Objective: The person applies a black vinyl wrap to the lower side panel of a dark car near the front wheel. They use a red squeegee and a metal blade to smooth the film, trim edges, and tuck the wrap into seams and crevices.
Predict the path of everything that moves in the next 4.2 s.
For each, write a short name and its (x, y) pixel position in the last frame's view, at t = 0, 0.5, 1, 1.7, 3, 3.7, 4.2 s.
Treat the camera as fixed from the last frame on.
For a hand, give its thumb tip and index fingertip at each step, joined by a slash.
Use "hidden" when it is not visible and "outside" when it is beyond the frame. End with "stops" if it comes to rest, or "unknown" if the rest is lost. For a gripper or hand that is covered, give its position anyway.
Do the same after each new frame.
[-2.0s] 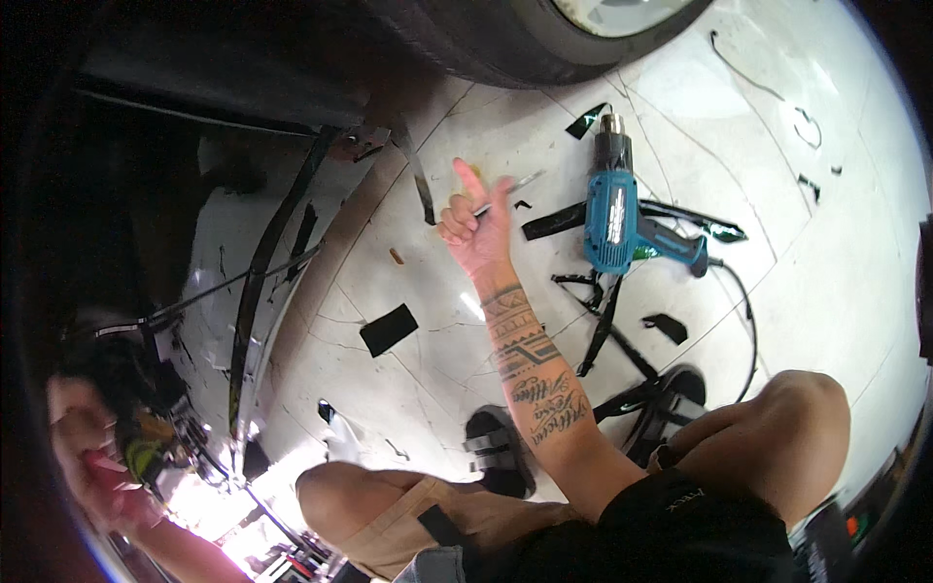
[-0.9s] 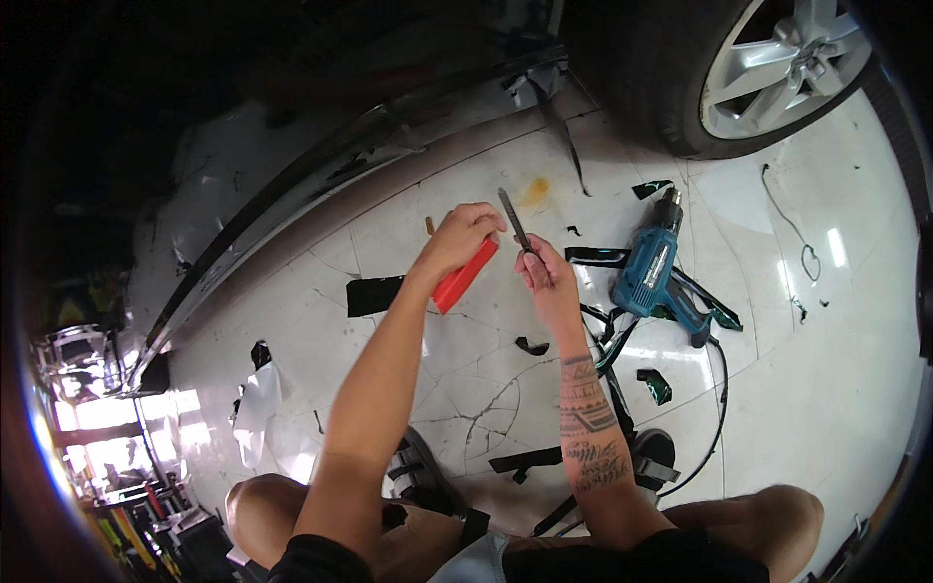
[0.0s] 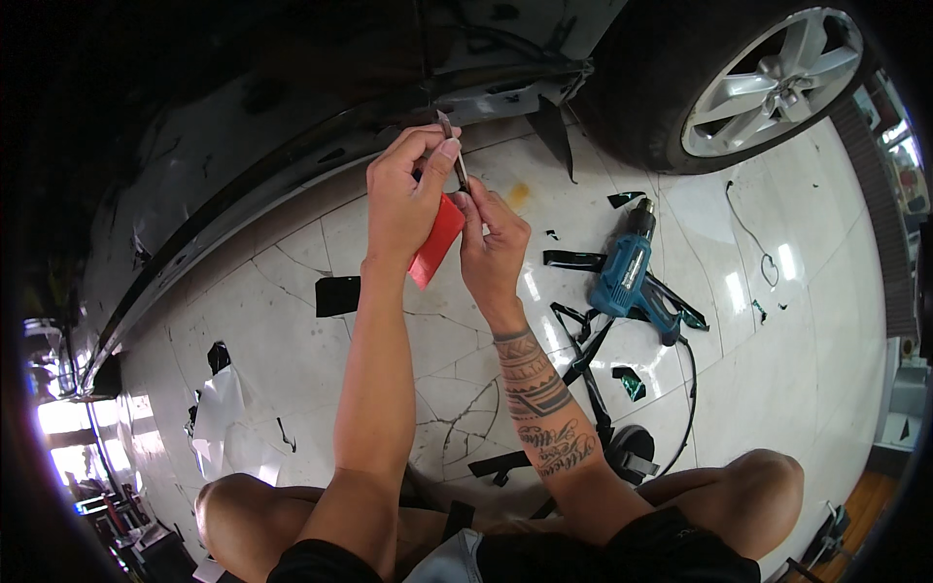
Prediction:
metal snap-off utility knife: (458, 160) (450, 155) (447, 153) (445, 156) (443, 155) (443, 166) (468, 204)
left hand: (450, 143)/(452, 147) (444, 142)/(447, 138) (441, 140)/(446, 140) (440, 135)/(447, 133) (439, 148)/(441, 157) (435, 160)/(439, 168) (418, 150)/(417, 146)
right hand: (460, 198)/(464, 174) (454, 197)/(456, 172) (451, 197)/(453, 173) (448, 199)/(450, 174) (445, 198)/(446, 178) (437, 193)/(441, 184) (465, 225)/(463, 225)

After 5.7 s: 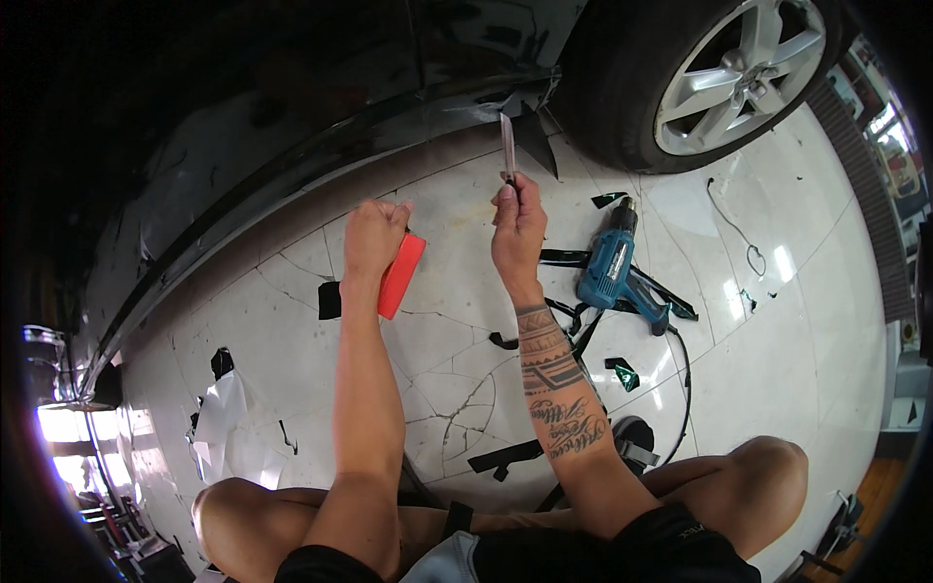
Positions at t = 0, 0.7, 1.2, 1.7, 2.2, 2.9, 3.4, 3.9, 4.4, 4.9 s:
metal snap-off utility knife: (509, 154) (445, 134) (442, 134) (443, 136) (442, 139) stops
red squeegee: (399, 274) (401, 251) (411, 241) stops
left hand: (411, 223)/(395, 217) (432, 156)/(434, 137) (435, 141)/(431, 138) (435, 138)/(431, 133) (433, 123)/(434, 127) (432, 119)/(437, 134) (434, 121)/(439, 133) (430, 120)/(435, 132) (430, 121)/(435, 126) (433, 126)/(440, 141)
right hand: (505, 189)/(504, 179) (462, 169)/(464, 163) (454, 175)/(458, 166) (449, 170)/(455, 165) (447, 165)/(455, 177) (445, 156)/(461, 177) (446, 158)/(462, 180) (447, 168)/(457, 177) (445, 163)/(455, 176) (443, 170)/(455, 186)

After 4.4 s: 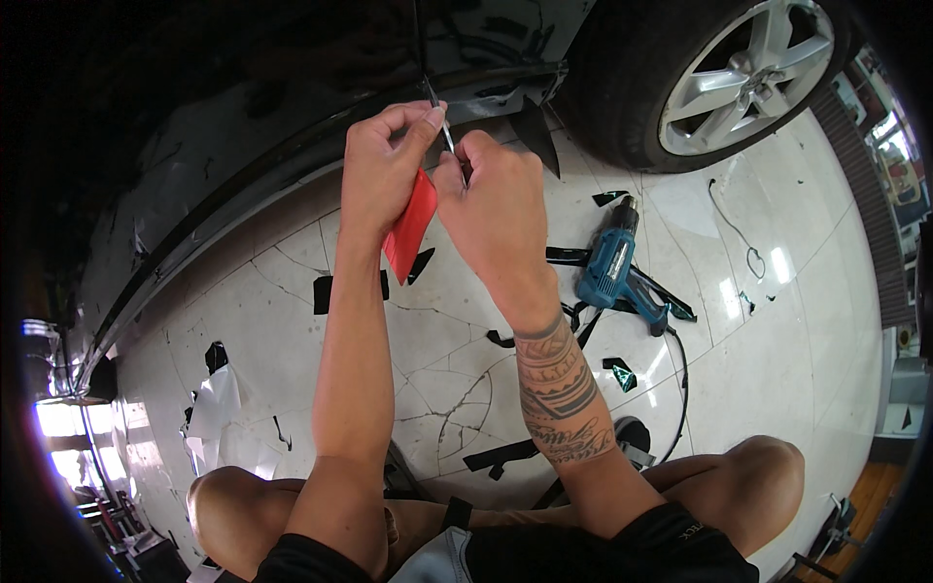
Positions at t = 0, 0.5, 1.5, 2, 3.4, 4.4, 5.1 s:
metal snap-off utility knife: (448, 134) (448, 137) (446, 134) (448, 132) (544, 126) (730, 115) hidden
red squeegee: (410, 226) (409, 230) (409, 228) (410, 227) (441, 181) (450, 245) (475, 328)
left hand: (435, 114)/(440, 119) (438, 119)/(445, 135) (433, 115)/(440, 135) (435, 117)/(440, 124) (417, 105)/(409, 96) (402, 182)/(398, 179) (468, 272)/(473, 289)
right hand: (450, 158)/(460, 171) (447, 165)/(460, 182) (447, 155)/(456, 171) (447, 143)/(458, 156) (556, 172)/(549, 174) (740, 152)/(718, 147) unknown

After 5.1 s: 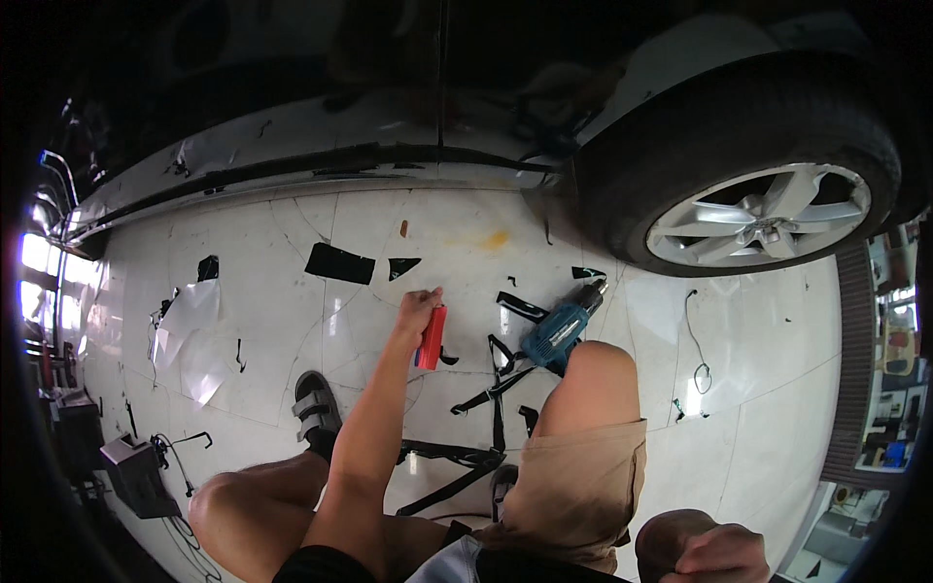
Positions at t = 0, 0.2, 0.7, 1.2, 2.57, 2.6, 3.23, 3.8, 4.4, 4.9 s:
metal snap-off utility knife: hidden hidden hidden (546, 212) (522, 267) (524, 267) (526, 189) (534, 203) (546, 217) (547, 211)
red squeegee: (430, 337) (440, 333) (387, 298) (397, 468) hidden hidden hidden hidden (284, 474) (284, 474)
large triangular black vinyl offcut: (545, 216) (545, 216) (540, 203) (536, 192) (515, 251) stops
left hand: (443, 290)/(442, 304) (470, 280)/(464, 286) (453, 270)/(443, 255) (430, 405)/(435, 382) (525, 203)/(539, 195) (524, 204)/(540, 196) (542, 160)/(543, 151) (522, 161)/(522, 151) (534, 147)/(524, 146) (532, 150)/(524, 147)
right hand: outside outside (744, 441)/(740, 439) (543, 219)/(551, 207) (523, 279)/(526, 273) (525, 279)/(528, 275) (524, 193)/(528, 175) (521, 222)/(530, 215) (550, 249)/(551, 241) (549, 250)/(556, 233)

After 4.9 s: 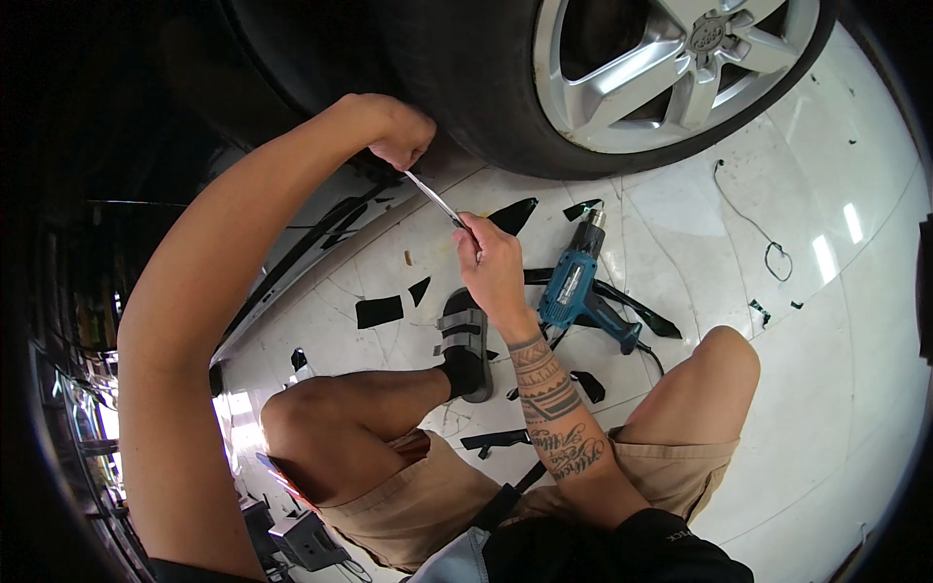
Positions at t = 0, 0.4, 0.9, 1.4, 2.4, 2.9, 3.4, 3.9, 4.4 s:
metal snap-off utility knife: (440, 203) (449, 197) (446, 177) (445, 175) (446, 174) (446, 172) (442, 167) (473, 176) (439, 199)
left hand: (393, 165)/(391, 165) (397, 164)/(395, 166) (394, 160)/(389, 161) (394, 159)/(389, 160) (398, 163)/(395, 162) (397, 165)/(397, 162) (401, 136)/(401, 125) (399, 168)/(397, 164) (403, 164)/(406, 161)
right hand: (466, 233)/(463, 215) (478, 219)/(472, 202) (486, 185)/(472, 173) (478, 177)/(469, 171) (479, 176)/(469, 168) (480, 174)/(469, 166) (479, 165)/(462, 152) (502, 192)/(508, 184) (459, 226)/(467, 215)

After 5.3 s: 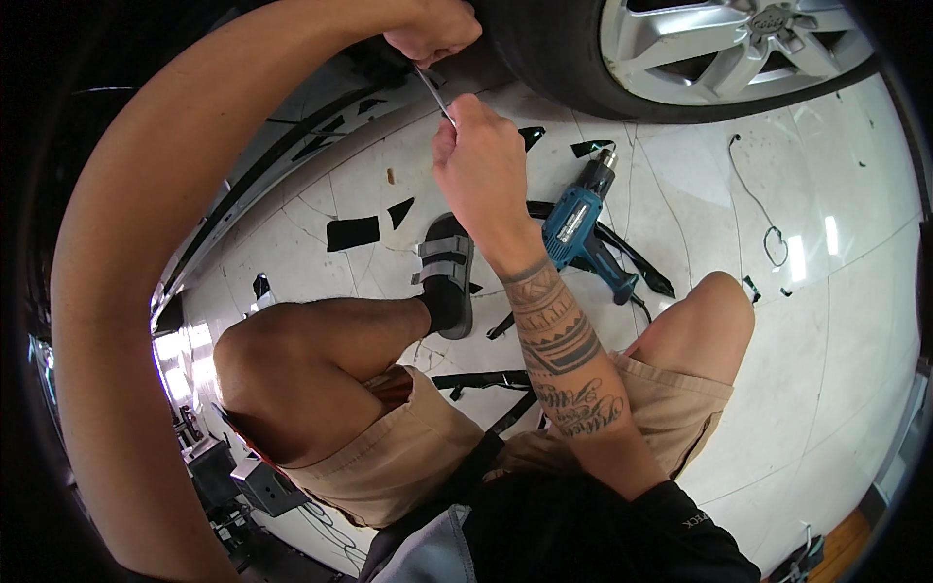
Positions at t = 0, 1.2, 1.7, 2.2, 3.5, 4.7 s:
metal snap-off utility knife: (437, 98) (480, 111) (458, 108) (452, 109) (452, 99) (453, 98)
left hand: (423, 53)/(410, 44) (420, 51)/(433, 43) (422, 64)/(441, 58) (418, 65)/(419, 54) (425, 54)/(424, 53) (431, 50)/(431, 49)
right hand: (449, 126)/(456, 123) (496, 147)/(503, 136) (473, 135)/(479, 122) (464, 136)/(469, 128) (467, 129)/(474, 122) (464, 124)/(471, 118)

